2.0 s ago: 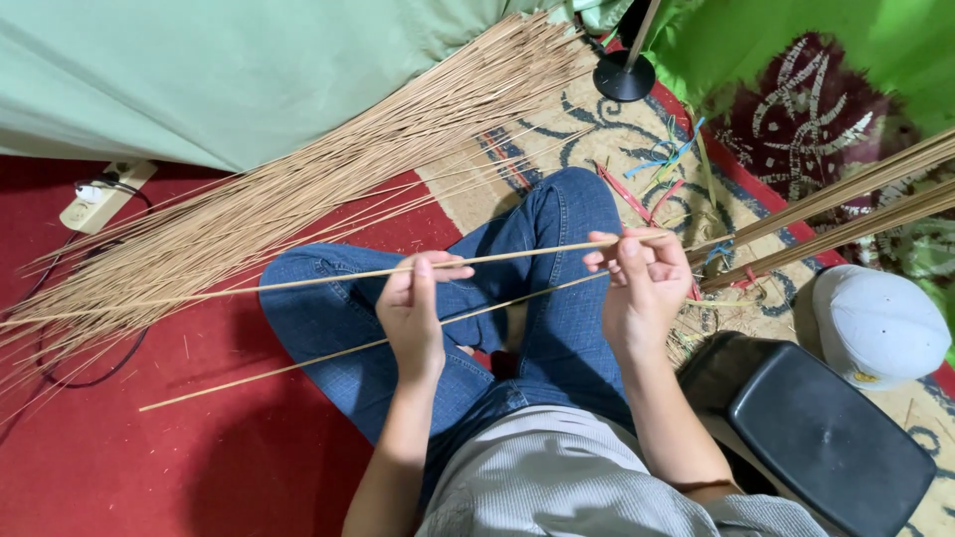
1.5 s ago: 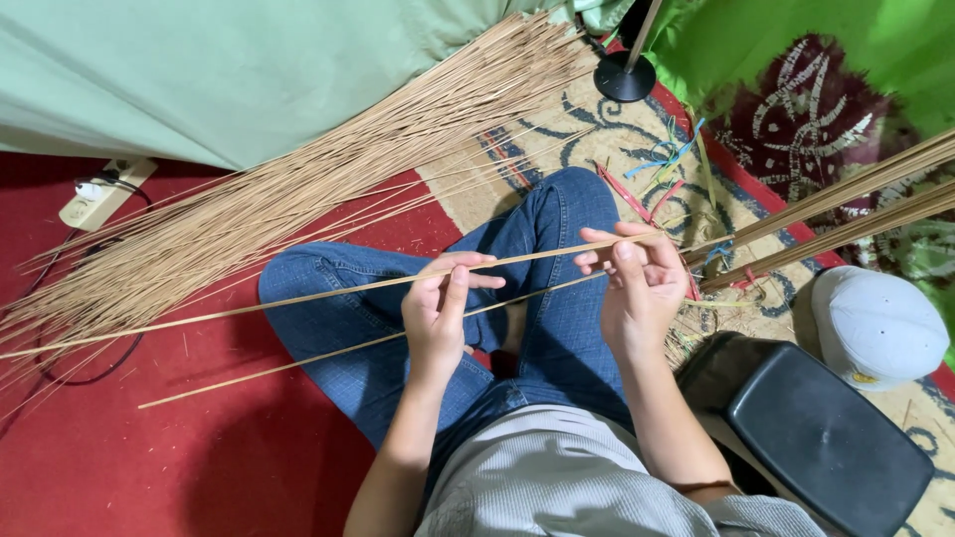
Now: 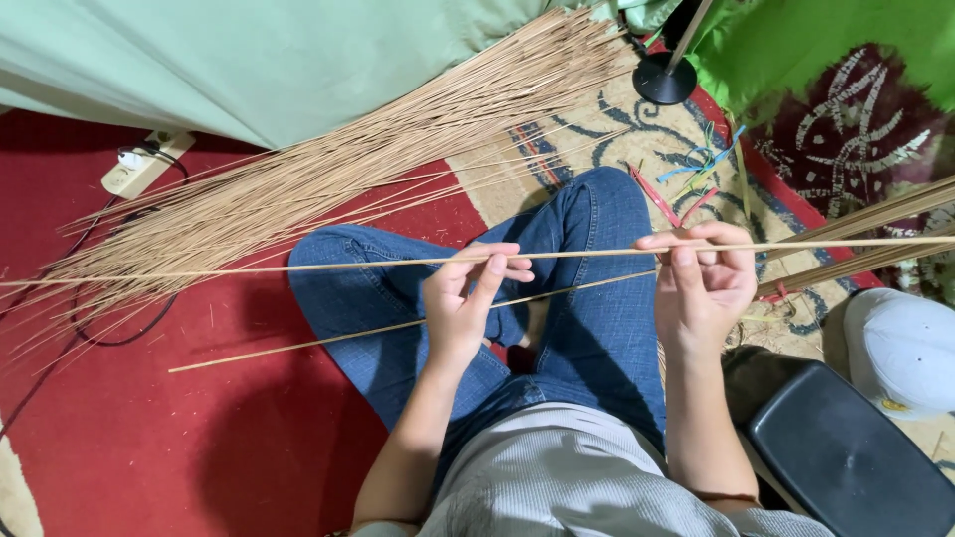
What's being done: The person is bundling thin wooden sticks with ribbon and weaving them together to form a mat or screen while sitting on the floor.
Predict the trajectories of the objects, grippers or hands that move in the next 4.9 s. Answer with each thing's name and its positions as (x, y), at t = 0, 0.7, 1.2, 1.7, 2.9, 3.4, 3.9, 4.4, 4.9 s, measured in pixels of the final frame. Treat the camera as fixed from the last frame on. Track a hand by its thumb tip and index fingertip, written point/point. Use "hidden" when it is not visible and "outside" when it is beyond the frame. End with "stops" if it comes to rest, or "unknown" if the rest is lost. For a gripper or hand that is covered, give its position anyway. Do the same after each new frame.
long thin wooden stick: (485, 258) (479, 268) (481, 269) (480, 266) (412, 255) (398, 272) (391, 325) (373, 329) (373, 329)
left hand: (502, 256)/(519, 250) (519, 277)/(525, 260) (504, 273)/(509, 281) (541, 301)/(535, 303) (437, 247)/(437, 237) (451, 270)/(443, 269) (501, 302)/(499, 300) (486, 190)/(481, 188) (458, 194)/(471, 179)
right hand: (684, 248)/(697, 232) (699, 248)/(712, 239) (693, 253)/(704, 245) (686, 247)/(696, 241) (638, 232)/(668, 219) (632, 232)/(639, 219) (593, 281)/(593, 273) (541, 176)/(540, 170) (521, 166)/(517, 166)

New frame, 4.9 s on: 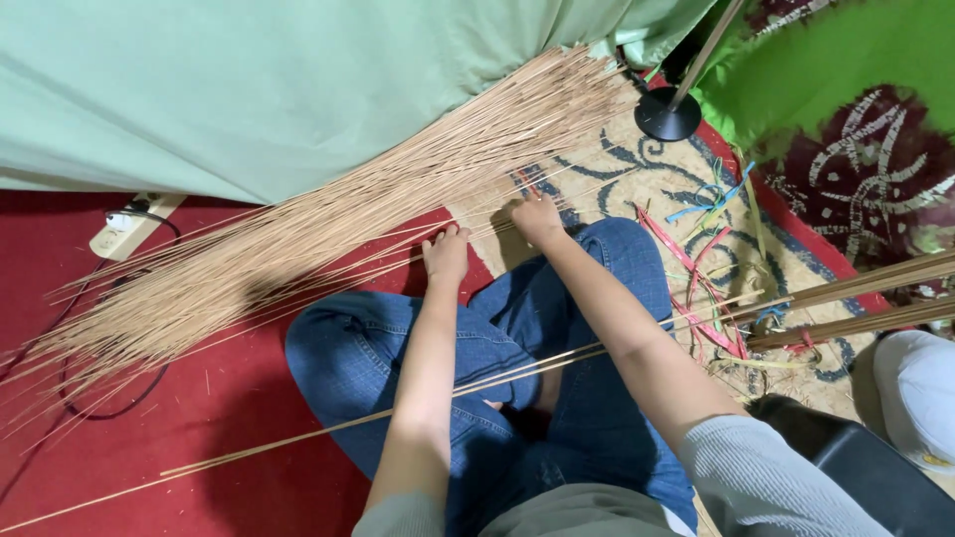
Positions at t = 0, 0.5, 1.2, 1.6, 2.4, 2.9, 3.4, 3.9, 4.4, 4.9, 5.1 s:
long thin wooden stick: (373, 264) (374, 252) (338, 280) (343, 406) (326, 408) (328, 413) (328, 432) (452, 409) (490, 415) (483, 423) (501, 431)
left hand: (457, 251)/(469, 234) (458, 242)/(468, 241) (463, 259)/(453, 248) (450, 345)/(429, 317) (486, 365)/(485, 353) (495, 375)/(492, 362) (489, 381)/(488, 364) (529, 385)/(531, 356) (511, 385)/(520, 359) (475, 389)/(498, 384) (518, 400)/(531, 370)
right hand: (521, 217)/(516, 216) (514, 222)/(511, 226) (567, 226)/(570, 220) (688, 276)/(728, 270) (660, 356)/(635, 354) (647, 366)/(627, 349) (710, 346)/(712, 328) (680, 374)/(716, 341) (692, 389)/(740, 392) (779, 411)/(812, 434) (689, 431)/(734, 449)

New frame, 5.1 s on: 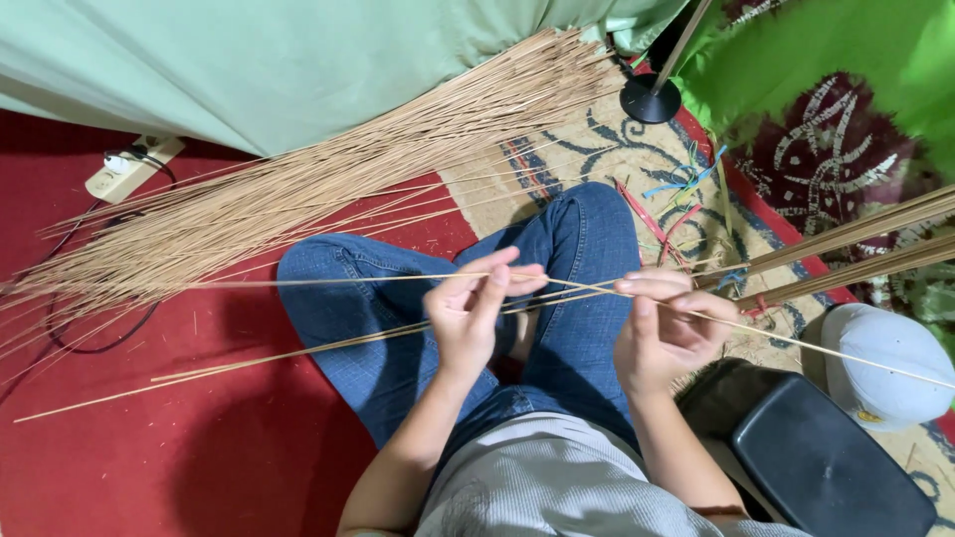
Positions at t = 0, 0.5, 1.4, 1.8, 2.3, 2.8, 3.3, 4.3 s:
long thin wooden stick: (485, 274) (488, 254) (616, 284) (638, 264) (672, 268) (684, 265) (675, 267) (635, 272)
left hand: (500, 269)/(514, 248) (471, 252)/(484, 234) (549, 275)/(565, 248) (493, 257)/(509, 232) (484, 254)/(504, 230) (445, 250)/(461, 220) (457, 252)/(473, 228) (481, 257)/(511, 262)
right hand: (646, 293)/(683, 309) (729, 280)/(748, 305) (650, 283)/(672, 297) (695, 271)/(720, 289) (675, 264)/(697, 276) (687, 260)/(709, 273) (678, 261)/(701, 269) (605, 266)/(624, 261)

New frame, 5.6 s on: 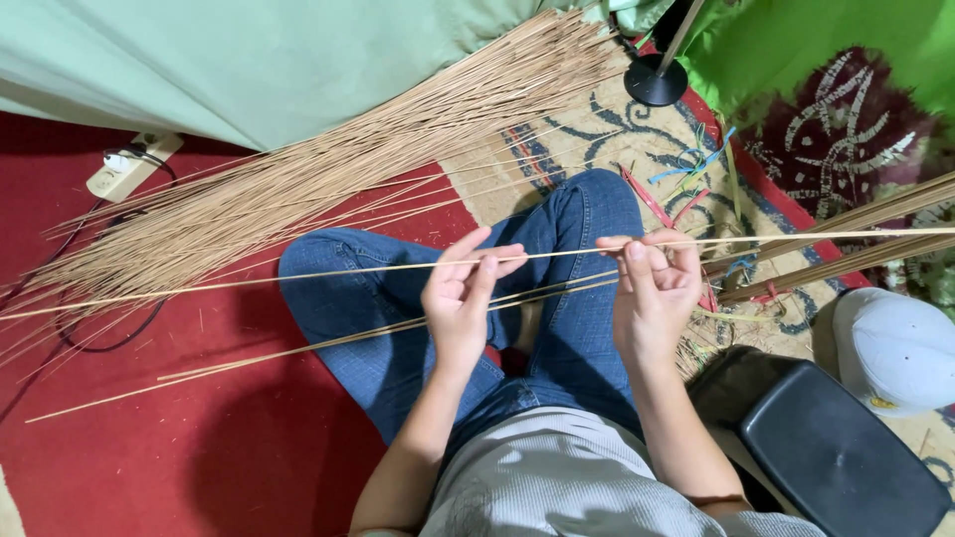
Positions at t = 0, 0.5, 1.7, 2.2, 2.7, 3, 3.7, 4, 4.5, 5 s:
long thin wooden stick: (485, 260) (471, 241) (412, 268) (358, 270) (352, 282) (346, 273) (344, 278) (338, 284) (377, 274) (489, 255)
left hand: (487, 258)/(483, 229) (410, 248)/(397, 217) (489, 252)/(489, 244) (461, 256)/(454, 238) (470, 260)/(457, 248) (464, 263)/(449, 248) (486, 263)/(476, 251) (490, 261)/(485, 249) (508, 260)/(517, 252) (488, 251)/(520, 247)
right hand: (634, 243)/(650, 239) (689, 229)/(707, 224) (635, 245)/(643, 238) (652, 241)/(662, 231) (651, 242)/(645, 237) (662, 245)/(650, 238) (641, 248)/(657, 222) (640, 246)/(663, 216) (668, 252)/(686, 235) (762, 256)/(786, 239)

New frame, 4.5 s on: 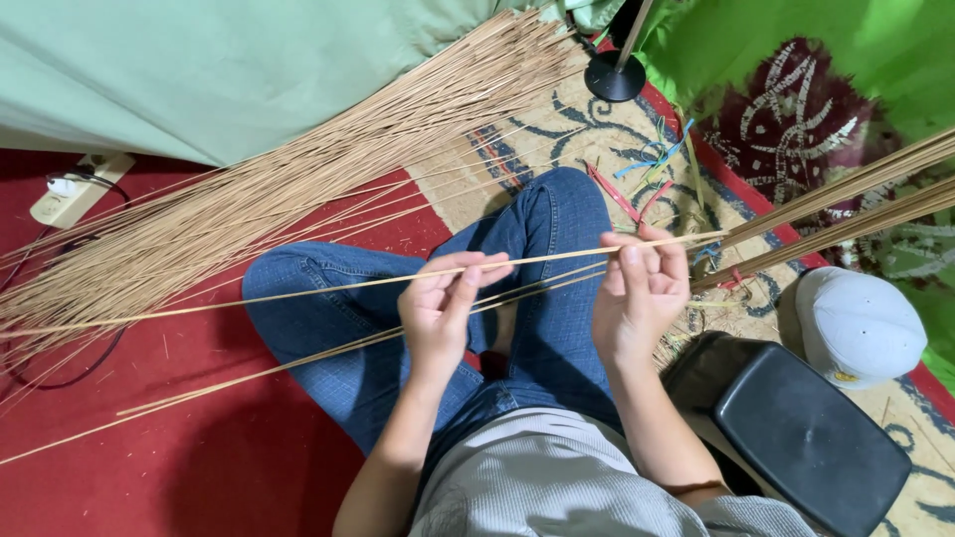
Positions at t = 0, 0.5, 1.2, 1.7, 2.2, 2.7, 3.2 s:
long thin wooden stick: (343, 288) (456, 261) (465, 266) (544, 249) (540, 265) (568, 279) (589, 285)
left hand: (475, 265)/(485, 256) (454, 258)/(487, 251) (464, 263)/(486, 241) (452, 260)/(472, 241) (475, 269)/(493, 239) (501, 277)/(521, 253) (484, 277)/(506, 251)
right hand: (633, 246)/(649, 228) (722, 246)/(743, 227) (669, 252)/(714, 241) (697, 260)/(733, 260) (634, 268)/(672, 271) (615, 276)/(656, 280) (629, 287)/(662, 291)

